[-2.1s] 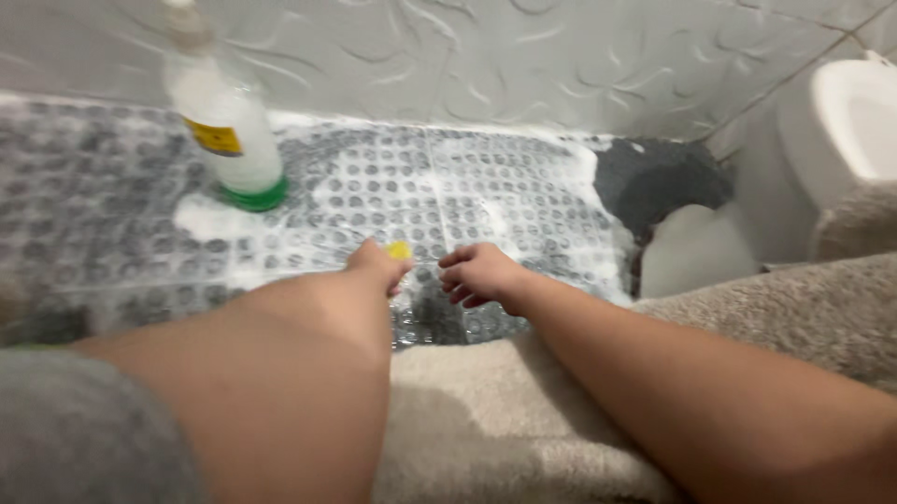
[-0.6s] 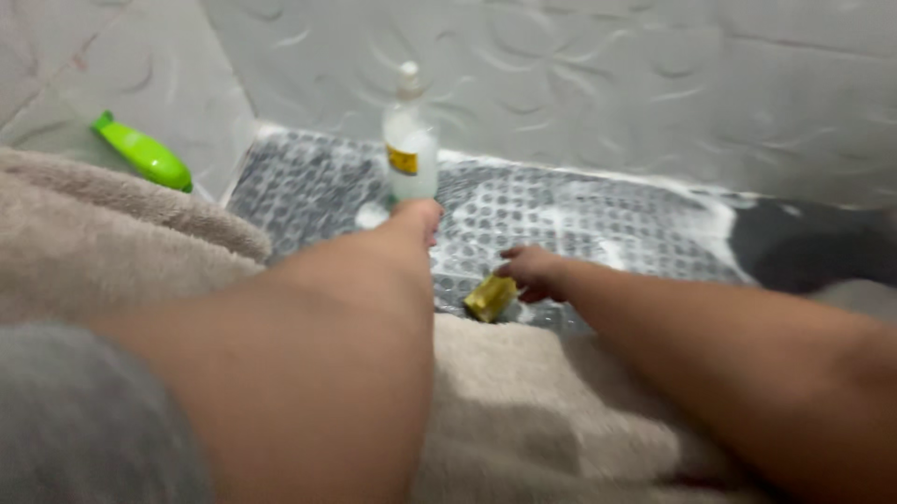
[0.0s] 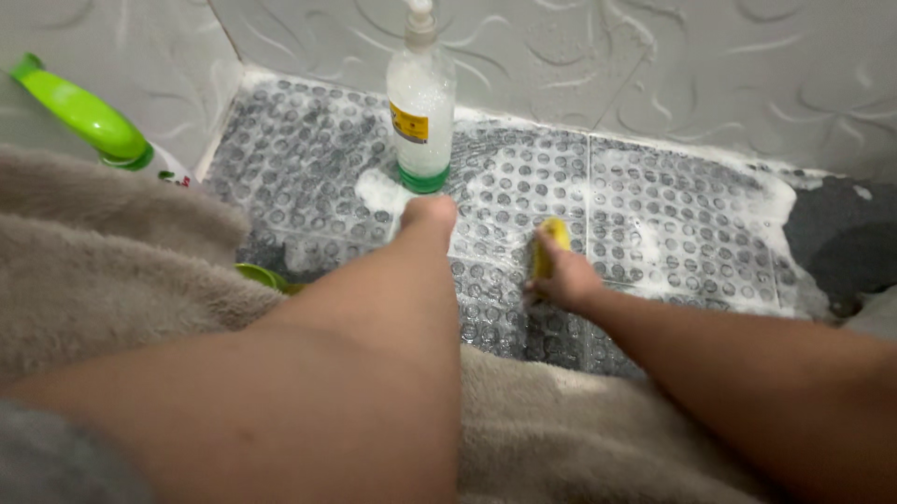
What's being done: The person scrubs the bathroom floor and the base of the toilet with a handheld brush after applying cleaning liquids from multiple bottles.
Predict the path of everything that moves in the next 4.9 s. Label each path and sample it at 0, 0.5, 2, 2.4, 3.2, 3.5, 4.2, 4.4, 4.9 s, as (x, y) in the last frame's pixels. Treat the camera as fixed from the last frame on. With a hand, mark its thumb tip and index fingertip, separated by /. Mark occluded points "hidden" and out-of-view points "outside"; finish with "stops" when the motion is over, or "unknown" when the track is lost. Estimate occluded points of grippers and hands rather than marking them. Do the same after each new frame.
yellow scrub brush: (548, 255) (564, 263) (523, 245) (472, 222) (455, 258) (615, 231) (621, 212) (515, 206) (595, 250)
clear bottle with yellow label: (422, 112) (422, 112) (413, 107) (396, 110) (379, 123) (394, 129) stops
left hand: (452, 215)/(436, 211) (468, 252)/(447, 243) (457, 110)/(376, 86) (430, 114)/(357, 79) (405, 117)/(312, 133) (436, 165)/(369, 177) (474, 195)/(439, 194) (498, 199)/(474, 204) (508, 207)/(493, 208)
right hand: (528, 290)/(533, 228) (547, 257)/(540, 284) (513, 278)/(511, 257) (469, 252)/(459, 218) (446, 281)/(456, 276) (595, 239)/(606, 206) (601, 222)/(620, 194) (519, 222)/(509, 186) (576, 265)/(589, 242)

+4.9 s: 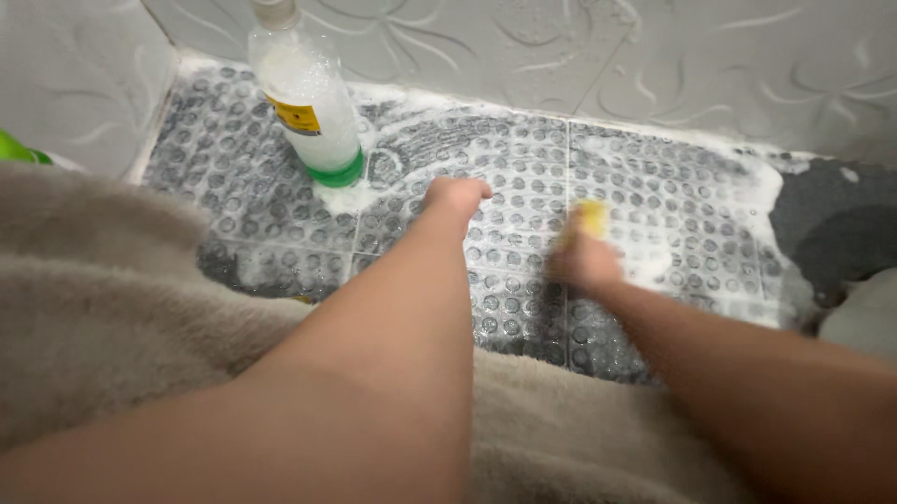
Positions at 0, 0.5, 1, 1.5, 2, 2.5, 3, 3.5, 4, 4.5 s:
yellow scrub brush: (584, 234) (643, 264) (555, 223) (520, 194) (472, 189) (460, 205) (537, 237) (738, 309) (651, 190) (542, 175)
left hand: (487, 193)/(471, 195) (480, 188)/(466, 194) (463, 167)/(451, 171) (458, 156)/(445, 162) (453, 161)/(444, 165) (444, 165)/(437, 174) (468, 177)/(459, 181) (490, 180)/(478, 182) (493, 182)/(481, 181) (489, 172)/(482, 170)
right hand: (564, 251)/(578, 226) (605, 272)/(615, 272) (525, 237)/(531, 214) (502, 218)/(497, 169) (462, 222)/(461, 213) (469, 230)/(452, 206) (523, 264)/(527, 236) (706, 290)/(721, 297) (619, 190)/(622, 195) (551, 190)/(559, 171)

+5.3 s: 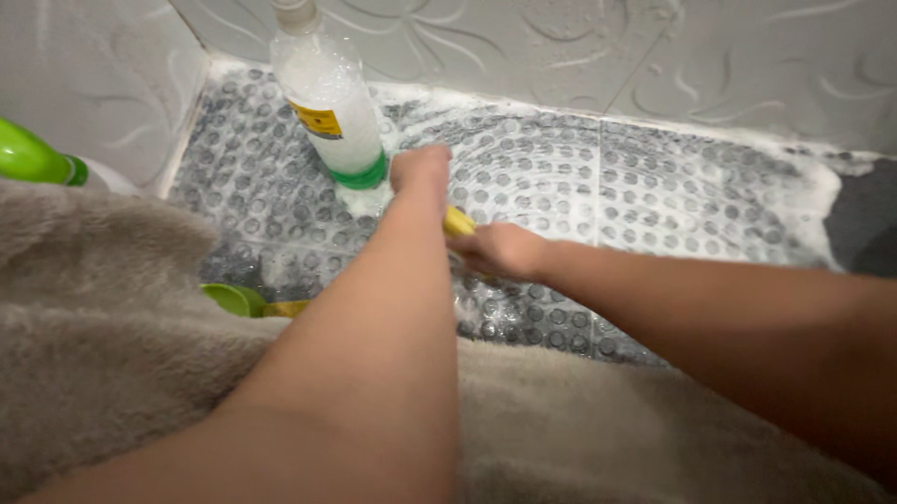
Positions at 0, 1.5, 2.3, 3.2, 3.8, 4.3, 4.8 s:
yellow scrub brush: (469, 238) (538, 288) (493, 203) (448, 199) (469, 222) (544, 208) (547, 206)
left hand: (448, 150)/(441, 159) (452, 143)/(442, 153) (434, 145)/(425, 153) (421, 149)/(414, 156) (427, 150)/(421, 157) (440, 156)/(434, 164) (446, 163)/(432, 168)
right hand: (480, 260)/(458, 235) (539, 314)/(524, 282) (492, 238)/(476, 222) (438, 220)/(436, 230) (477, 252)/(447, 223) (552, 221)/(574, 204) (555, 221)/(575, 202)

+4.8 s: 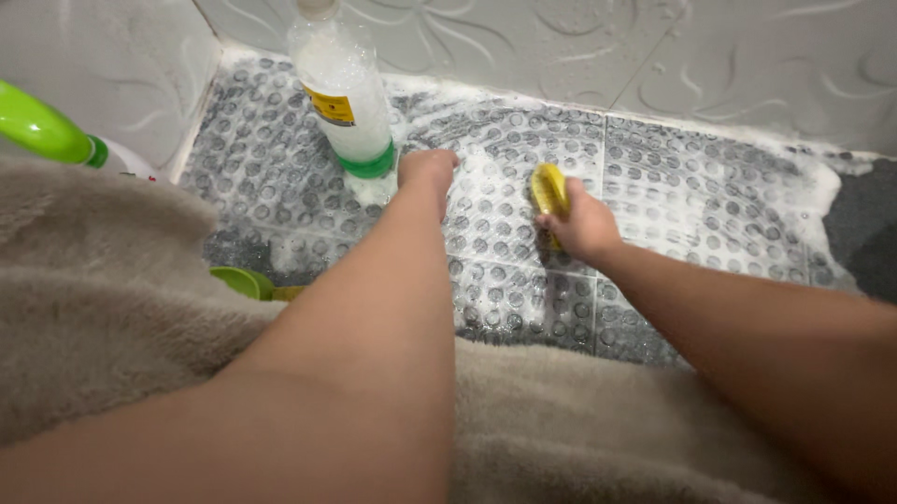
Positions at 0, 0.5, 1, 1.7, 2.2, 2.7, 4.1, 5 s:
yellow scrub brush: (551, 204) (556, 188) (565, 204) (546, 213) (525, 213) (521, 226) (576, 195) (707, 159)
left hand: (454, 158)/(440, 163) (451, 162)/(440, 164) (454, 156)/(445, 160) (462, 161)/(449, 164) (465, 160)/(451, 164) (468, 158)/(455, 161) (486, 150)/(476, 154) (732, 94)/(711, 106)
right hand: (558, 219)/(578, 201) (555, 204)/(569, 176) (559, 206)/(590, 188) (534, 243)/(565, 215) (522, 238)/(545, 209) (516, 251)/(542, 208) (564, 185)/(580, 189) (727, 161)/(713, 149)

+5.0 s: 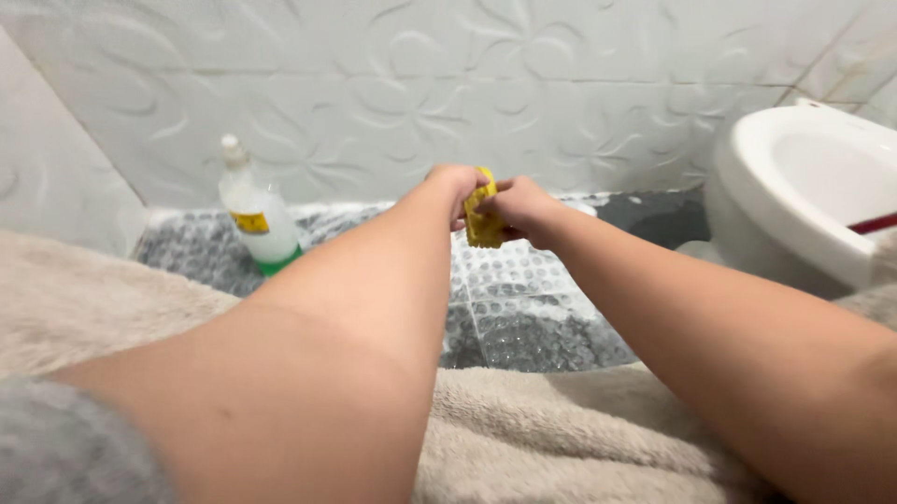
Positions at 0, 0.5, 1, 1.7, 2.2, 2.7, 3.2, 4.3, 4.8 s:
yellow scrub brush: (484, 210) (535, 216) (639, 226) (717, 222) (775, 201) (774, 233) (765, 236) outside outside
left hand: (486, 179)/(484, 187) (538, 189)/(530, 198) (648, 206)/(635, 210) (724, 199)/(705, 208) (701, 186)/(697, 200) (668, 197)/(663, 205) (645, 190)/(638, 199) (736, 213)/(733, 218) (772, 216)/(770, 221)
right hand: (478, 205)/(478, 203) (525, 225)/(534, 201) (630, 269)/(649, 224) (725, 261)/(744, 227) (775, 227)/(785, 184) (766, 256)/(741, 209) (763, 261)/(733, 212) outside outside

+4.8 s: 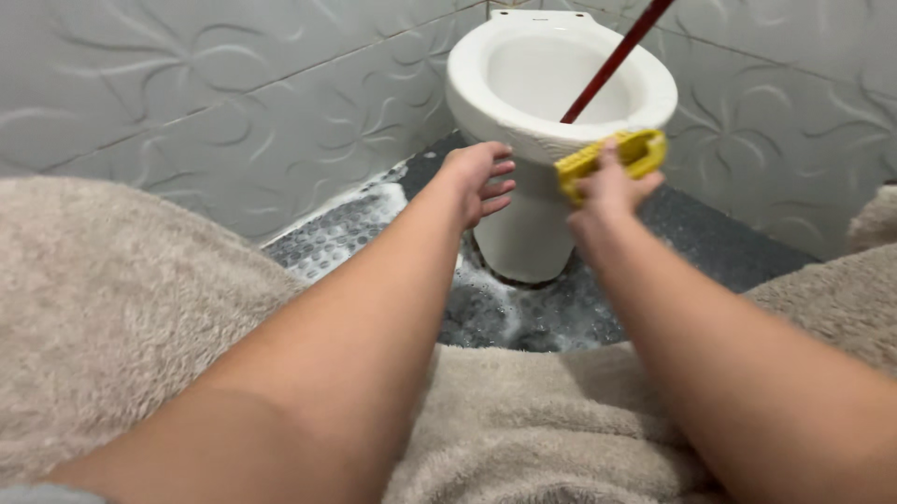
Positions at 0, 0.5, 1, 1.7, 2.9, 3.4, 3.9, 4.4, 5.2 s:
yellow scrub brush: (611, 164) (630, 154) (655, 143) (590, 132) (497, 138) (473, 124) (448, 128) (453, 118) (425, 94)
left hand: (507, 149)/(510, 153) (502, 153)/(504, 157) (498, 146)/(500, 149) (486, 145)/(490, 148) (454, 129)/(459, 132) (449, 126)/(449, 132) (466, 104)/(468, 123) (464, 105)/(427, 133) (425, 62)/(401, 80)
right hand: (623, 145)/(656, 162) (635, 136)/(651, 154) (660, 117)/(663, 125) (583, 131)/(618, 125) (513, 160)/(475, 123) (486, 155)/(454, 111) (464, 177)/(458, 162) (505, 180)/(481, 167) (498, 121)/(476, 108)

